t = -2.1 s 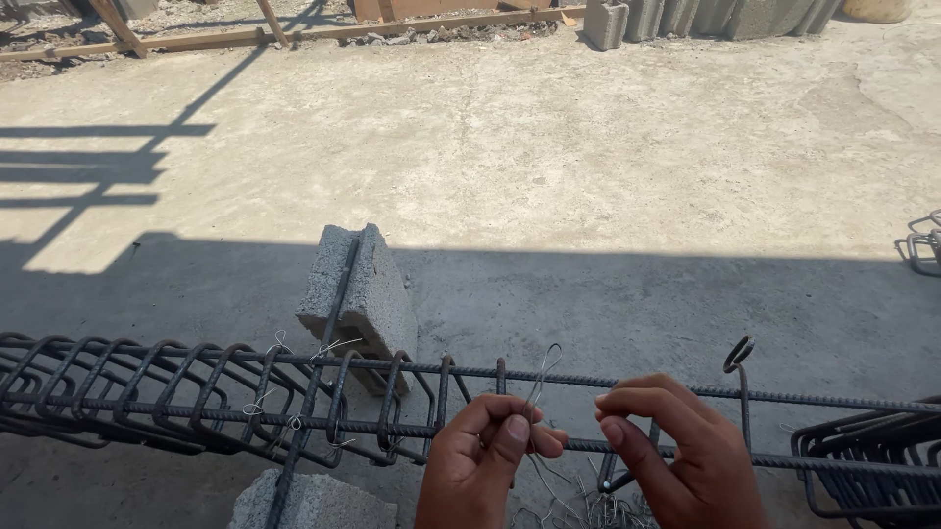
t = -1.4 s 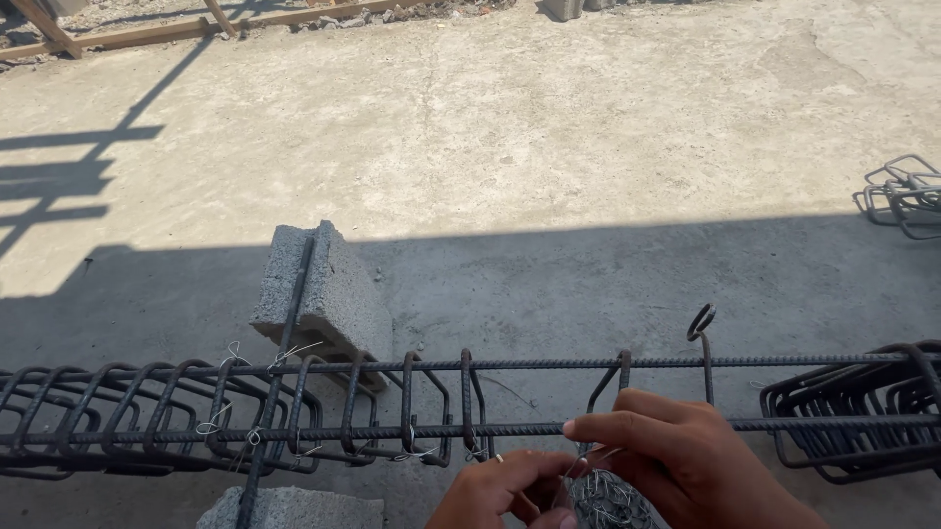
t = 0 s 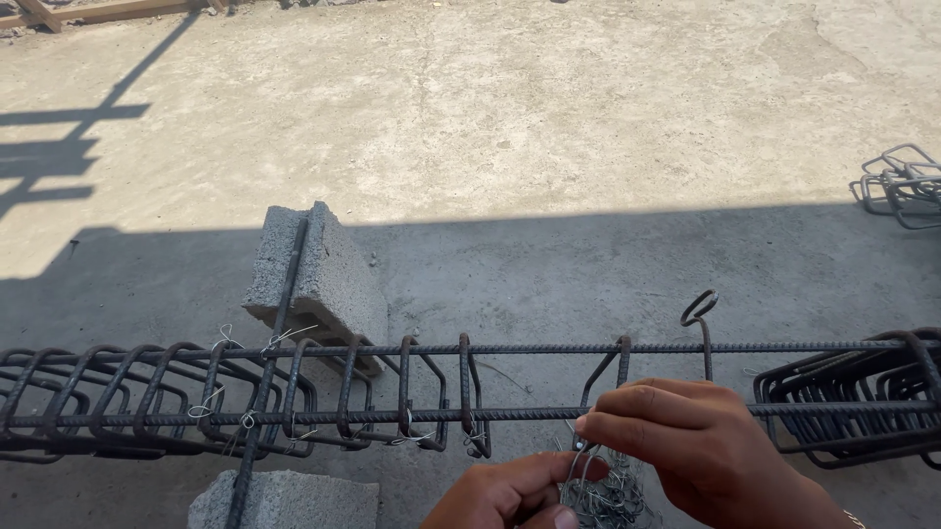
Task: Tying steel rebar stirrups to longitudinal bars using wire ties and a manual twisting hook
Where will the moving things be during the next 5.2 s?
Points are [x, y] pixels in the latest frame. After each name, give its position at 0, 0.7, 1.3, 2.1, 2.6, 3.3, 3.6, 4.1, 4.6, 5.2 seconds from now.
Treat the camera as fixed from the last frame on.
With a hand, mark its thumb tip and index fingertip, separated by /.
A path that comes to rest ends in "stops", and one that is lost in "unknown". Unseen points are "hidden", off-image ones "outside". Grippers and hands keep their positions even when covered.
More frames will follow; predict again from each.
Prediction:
folded silver tie wire: [579, 464] [586, 484] [581, 484] [590, 490] [588, 487] [568, 468] [580, 474] [562, 478] [552, 431] [569, 457]
left hand: [573, 510]/[601, 470] [587, 525]/[593, 497] [568, 517]/[586, 528] outside [555, 494]/[575, 489] [530, 472]/[548, 465] [567, 480]/[568, 465] [558, 483]/[546, 456] [564, 484]/[577, 476] [531, 464]/[541, 467]
right hand: [620, 440]/[589, 431] [602, 463]/[597, 457] [626, 453]/[606, 442] [619, 468]/[619, 462] [619, 502]/[623, 503] [621, 496]/[600, 483] [601, 499]/[592, 495] [584, 506]/[576, 482] [585, 453]/[566, 428] [606, 478]/[574, 488]

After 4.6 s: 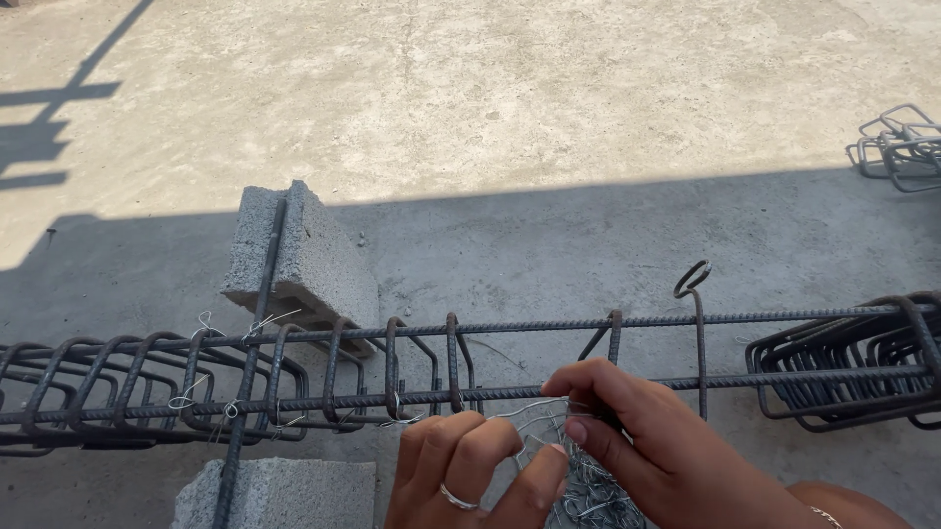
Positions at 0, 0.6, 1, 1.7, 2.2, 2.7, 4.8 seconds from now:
folded silver tie wire: [535, 411] [552, 438] [555, 435] [571, 420] [561, 424] [552, 437] [613, 412]
left hand: [548, 465]/[561, 457] [514, 446]/[524, 450] [540, 463]/[550, 448] [546, 473]/[553, 446] [559, 481]/[548, 451] [566, 504]/[564, 464] unknown
right hand: [570, 433]/[551, 408] [589, 458]/[559, 469] [581, 407]/[587, 471] [601, 392]/[571, 391] [594, 438]/[579, 423] [609, 428]/[564, 425] [667, 460]/[635, 418]

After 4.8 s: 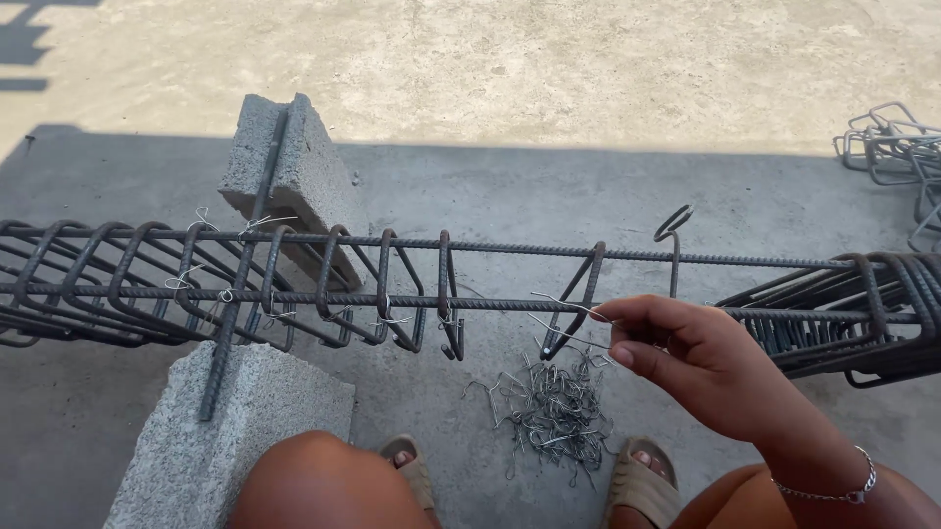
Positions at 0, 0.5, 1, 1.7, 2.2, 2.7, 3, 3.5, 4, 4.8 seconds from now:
folded silver tie wire: [576, 320] [543, 332] [560, 337] [479, 280] [514, 283] [559, 297] [566, 295] [560, 281] [588, 322] [586, 297]
right hand: [619, 361]/[595, 327] [581, 364]/[559, 335] [606, 350]/[581, 318] [488, 291]/[469, 261] [481, 282]/[465, 252] [497, 274]/[469, 272] [515, 281]/[472, 280] [498, 304]/[466, 292] [522, 314]/[490, 311] [527, 327]/[493, 350]

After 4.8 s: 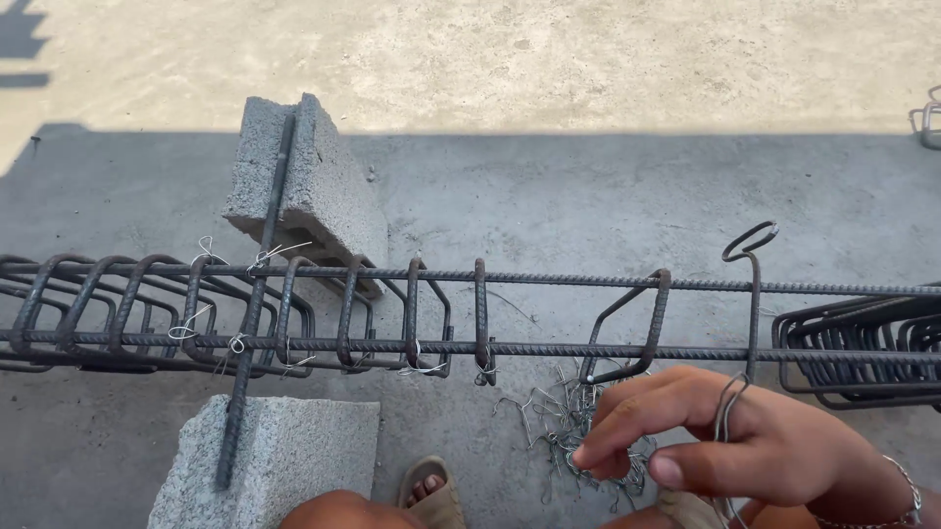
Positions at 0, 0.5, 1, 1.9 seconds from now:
folded silver tie wire: [725, 426] [679, 415] [647, 424] [645, 388]
right hand: [645, 469]/[588, 477] [606, 457]/[558, 482] [565, 440]/[508, 432] [582, 378]/[530, 383]

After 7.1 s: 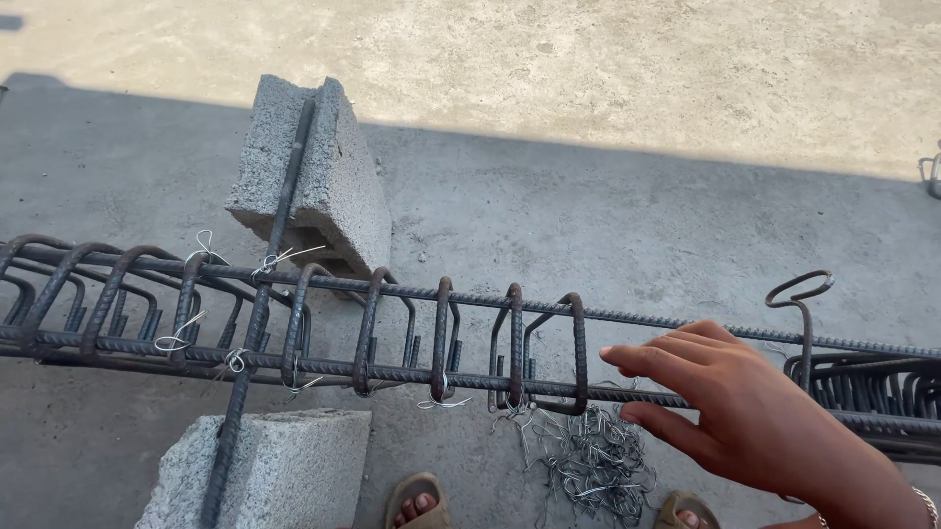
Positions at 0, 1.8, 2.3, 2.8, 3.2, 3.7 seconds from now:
folded silver tie wire: hidden hidden hidden hidden [552, 519] [568, 492]
rectangular steel rebar stirrup: [556, 354] [563, 367] [565, 371] [567, 379] [565, 399] [565, 399]
right hand: [625, 417]/[605, 367] [578, 450]/[570, 296] [588, 441]/[567, 297] [595, 452]/[570, 311] [657, 421]/[643, 353] [733, 511]/[704, 425]

